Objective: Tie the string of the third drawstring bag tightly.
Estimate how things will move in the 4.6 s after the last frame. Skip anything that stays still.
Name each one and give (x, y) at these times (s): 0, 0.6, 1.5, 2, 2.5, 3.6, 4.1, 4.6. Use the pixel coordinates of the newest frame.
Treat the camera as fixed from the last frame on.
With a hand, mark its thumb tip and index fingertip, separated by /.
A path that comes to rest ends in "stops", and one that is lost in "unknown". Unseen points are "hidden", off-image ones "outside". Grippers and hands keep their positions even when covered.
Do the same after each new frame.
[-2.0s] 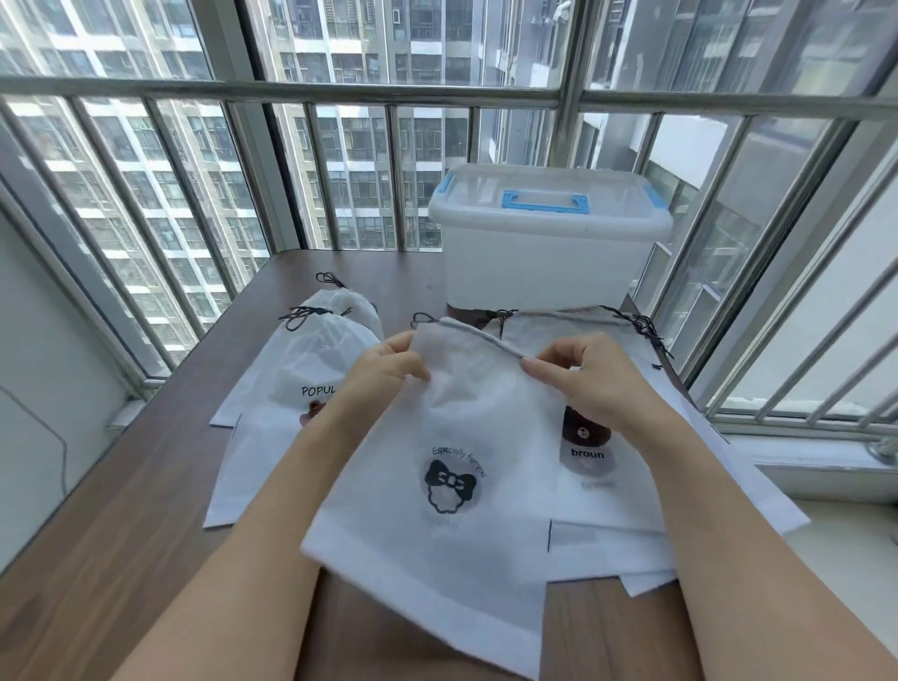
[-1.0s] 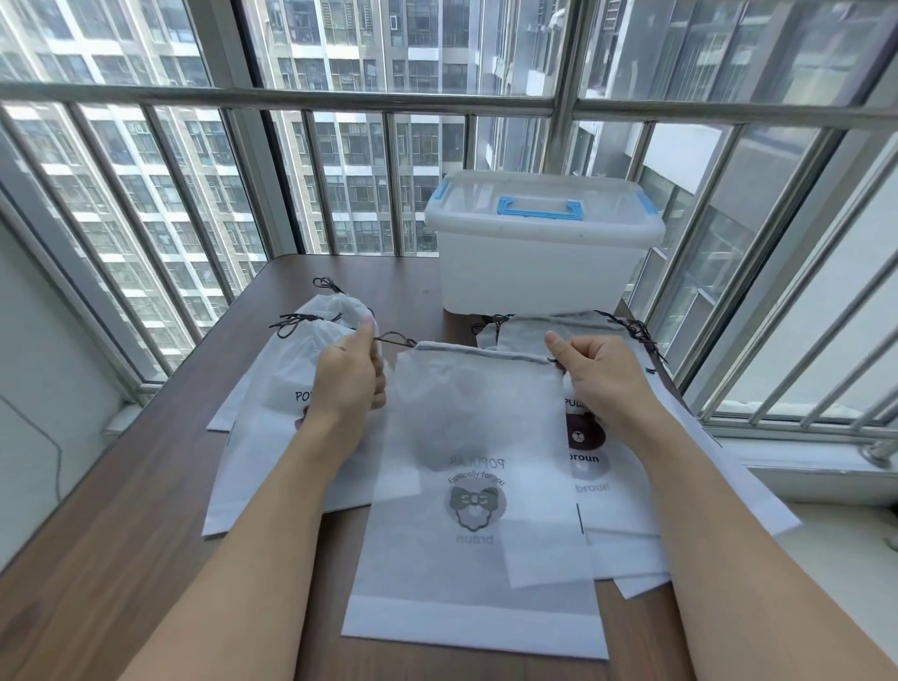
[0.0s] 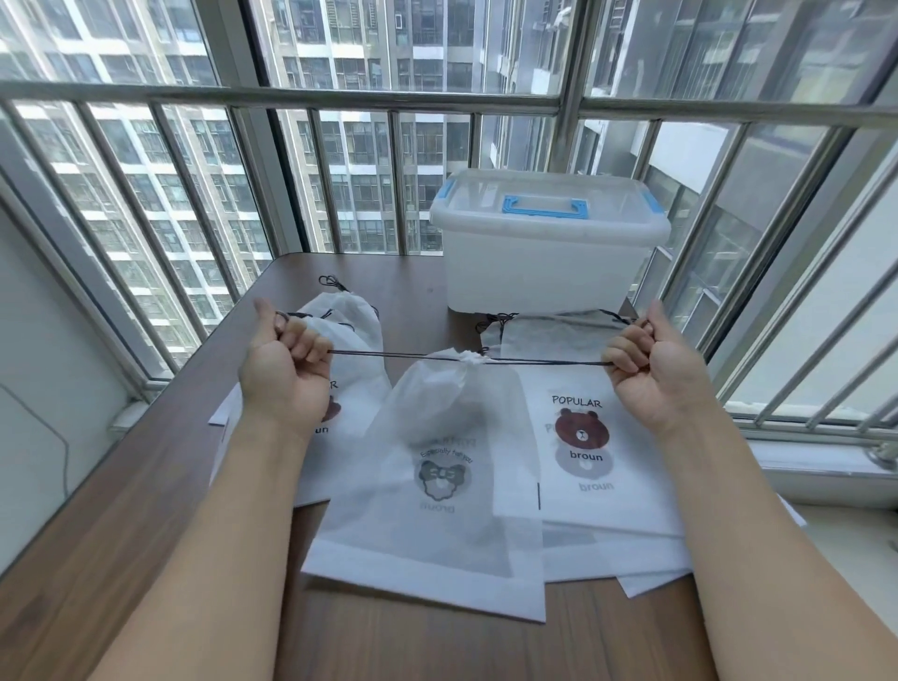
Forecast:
white drawstring bag with black bow print: (442, 477) (457, 486) (450, 497) (425, 533) (469, 509) (413, 514) (442, 517) (472, 519)
left hand: (263, 297)/(281, 328) (499, 376)/(461, 295) (454, 333)/(490, 335) (441, 331)/(494, 332) (389, 295)/(436, 303) (323, 313)/(335, 352) (401, 318)/(397, 327) (493, 375)/(486, 391)
right hand: (648, 302)/(652, 336) (512, 346)/(485, 301) (517, 319)/(516, 344) (524, 318)/(538, 344) (450, 370)/(468, 391) (591, 324)/(577, 311) (475, 413)/(487, 407) (473, 380)/(475, 386)

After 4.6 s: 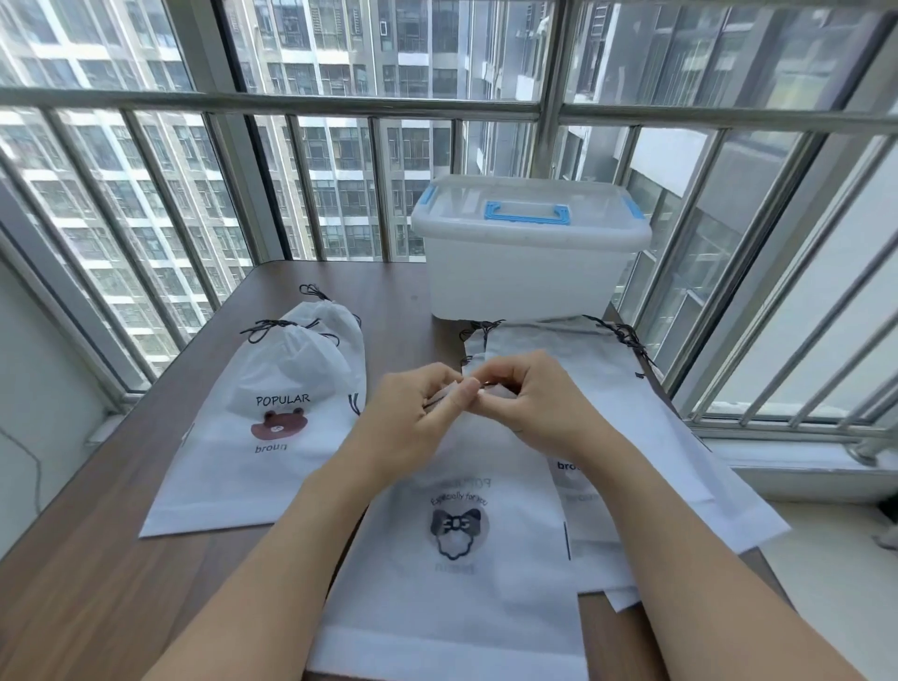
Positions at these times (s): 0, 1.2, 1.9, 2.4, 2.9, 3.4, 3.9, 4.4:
white drawstring bag with black bow print: (456, 534) (468, 536) (454, 567) (463, 562) (453, 573) (466, 555) (458, 581) (470, 557)
left hand: (475, 385)/(469, 401) (446, 346)/(463, 379) (472, 381)/(470, 418) (469, 380)/(492, 390) (472, 387)/(491, 389) (461, 377)/(467, 367) (486, 396)/(489, 413) (432, 353)/(464, 386)
right hand: (455, 390)/(457, 396) (470, 368)/(506, 403) (472, 389)/(467, 376) (492, 357)/(489, 379) (484, 357)/(490, 385) (504, 348)/(494, 343) (465, 381)/(457, 384) (469, 383)/(473, 388)

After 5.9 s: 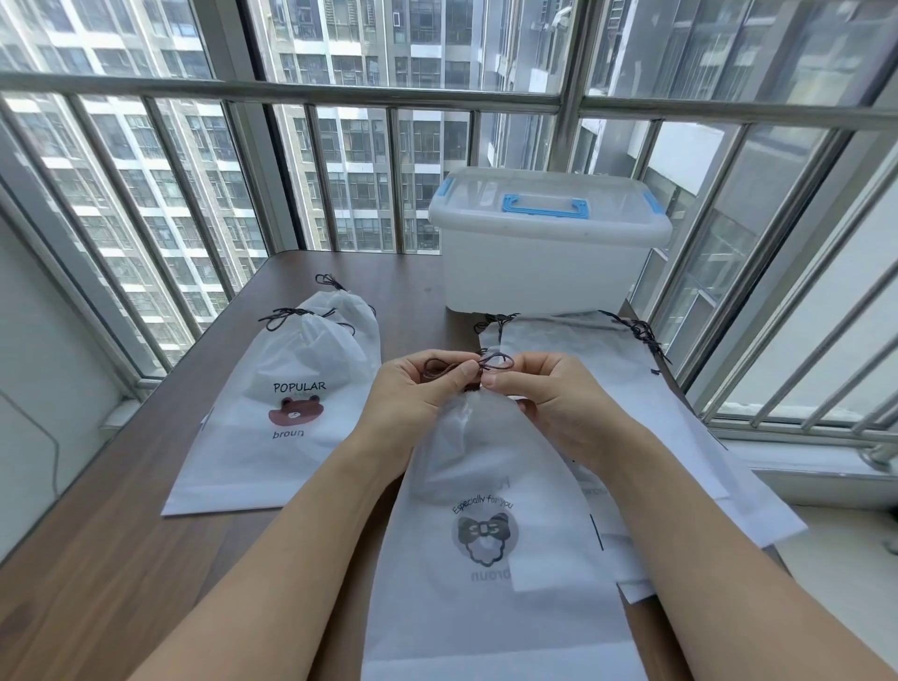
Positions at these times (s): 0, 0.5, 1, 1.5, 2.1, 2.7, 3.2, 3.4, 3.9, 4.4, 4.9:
white drawstring bag with black bow print: (485, 534) (496, 535) (462, 534) (466, 541) (466, 547) (465, 543) (461, 536) (467, 540) (470, 549) (480, 533) (466, 542)
left hand: (473, 369)/(478, 362) (478, 374)/(485, 363) (478, 373)/(479, 357) (476, 372)/(482, 368) (482, 379)/(486, 380) (476, 373)/(484, 369) (477, 377)/(482, 371) (481, 382)/(487, 372) (486, 388)/(491, 378) (482, 378)/(485, 364) (491, 387)/(497, 375)
right hand: (476, 390)/(492, 383) (480, 399)/(502, 380) (479, 390)/(473, 379) (495, 383)/(500, 374) (496, 368)/(493, 374) (476, 395)/(493, 380) (474, 386)/(492, 389) (484, 384)/(481, 383) (502, 395)/(504, 407) (501, 345)/(491, 369) (495, 362)/(476, 377)

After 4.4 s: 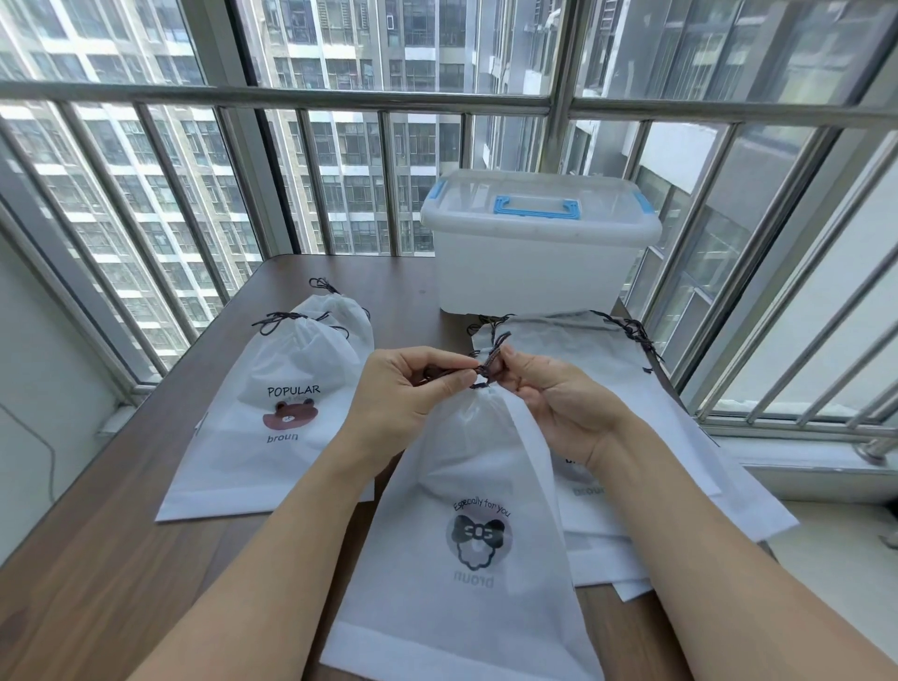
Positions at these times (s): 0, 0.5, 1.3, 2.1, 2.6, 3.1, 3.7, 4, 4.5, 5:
white drawstring bag with black bow print: (474, 534) (460, 543) (488, 526) (462, 529) (487, 530) (450, 516) stops
left hand: (474, 379)/(477, 365) (483, 388)/(489, 376) (467, 375)/(472, 365) (471, 379)/(475, 381) (482, 376)/(481, 386) (442, 357)/(452, 358) (473, 372)/(476, 349) (471, 372)/(479, 357) (464, 362)/(478, 371) (472, 365)/(471, 373)
right hand: (493, 346)/(484, 370) (487, 363)/(469, 378) (485, 356)/(476, 371) (472, 366)/(471, 375) (475, 362)/(478, 376) (482, 359)/(479, 376) (477, 364)/(467, 374) (479, 369)/(478, 374) (474, 367)/(470, 364) (469, 370)/(463, 367)

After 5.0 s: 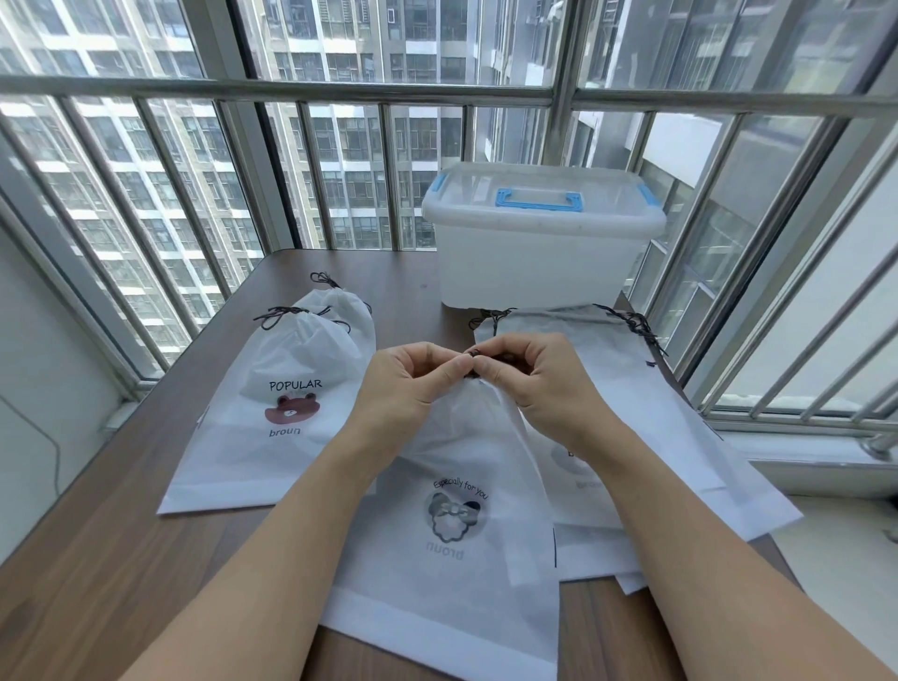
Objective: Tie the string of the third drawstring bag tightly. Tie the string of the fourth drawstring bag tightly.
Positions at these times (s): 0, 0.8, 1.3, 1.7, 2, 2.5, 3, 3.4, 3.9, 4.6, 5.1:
white drawstring bag with black bow print: (453, 513) (455, 502) (456, 519) (410, 493) (404, 494) (427, 497) (399, 469) (410, 458) (319, 417) (298, 416) (298, 416)
white drawstring bag with brown bear print: (612, 403) (612, 403) (612, 403) (612, 403) (612, 403) (612, 403) (612, 403) (612, 403) (576, 427) (530, 486) (498, 451)
left hand: (474, 359)/(473, 367) (453, 345)/(450, 351) (464, 356)/(469, 350) (475, 370)/(477, 348) (486, 369)/(476, 352) (454, 353)/(463, 357) (425, 359)/(425, 376) (452, 374)/(441, 346) (305, 357)/(275, 303) (492, 382)/(484, 335) (422, 315)/(449, 339)
right hand: (471, 363)/(465, 361) (477, 350)/(468, 354) (477, 354)/(462, 370) (486, 354)/(468, 364) (475, 363)/(454, 371) (494, 344)/(477, 362) (501, 344)/(508, 354) (474, 364)/(476, 355) (528, 348)/(547, 306) (486, 347)/(490, 343) (566, 306)/(558, 338)

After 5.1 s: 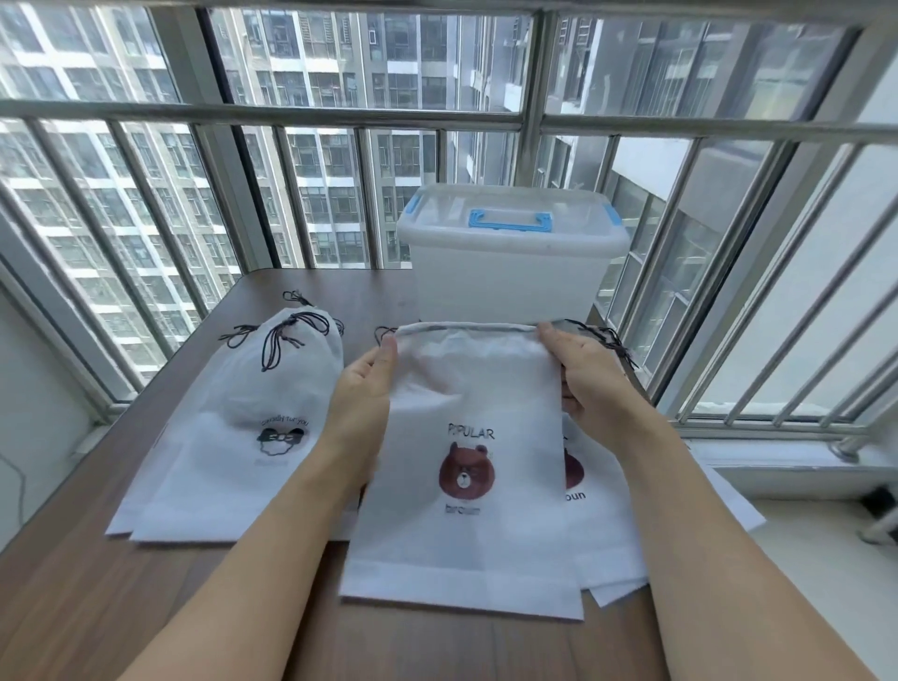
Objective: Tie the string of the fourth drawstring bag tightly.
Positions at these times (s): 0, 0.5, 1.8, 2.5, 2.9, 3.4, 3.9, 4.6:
white drawstring bag with brown bear print: (467, 470) (471, 471) (457, 460) (455, 460) (442, 461) (442, 460) (442, 460) (435, 486)
left hand: (395, 336)/(422, 359) (313, 316)/(323, 357) (478, 408)/(465, 341) (425, 349)/(479, 375) (427, 350)/(477, 384) (405, 336)/(457, 337) (375, 322)/(432, 323) (389, 330)/(448, 330)
right hand: (536, 324)/(529, 355) (588, 318)/(598, 344) (456, 368)/(434, 346) (486, 349)/(463, 317) (459, 376)/(441, 359) (496, 351)/(500, 373) (459, 384)/(469, 393) (466, 335)/(434, 373)

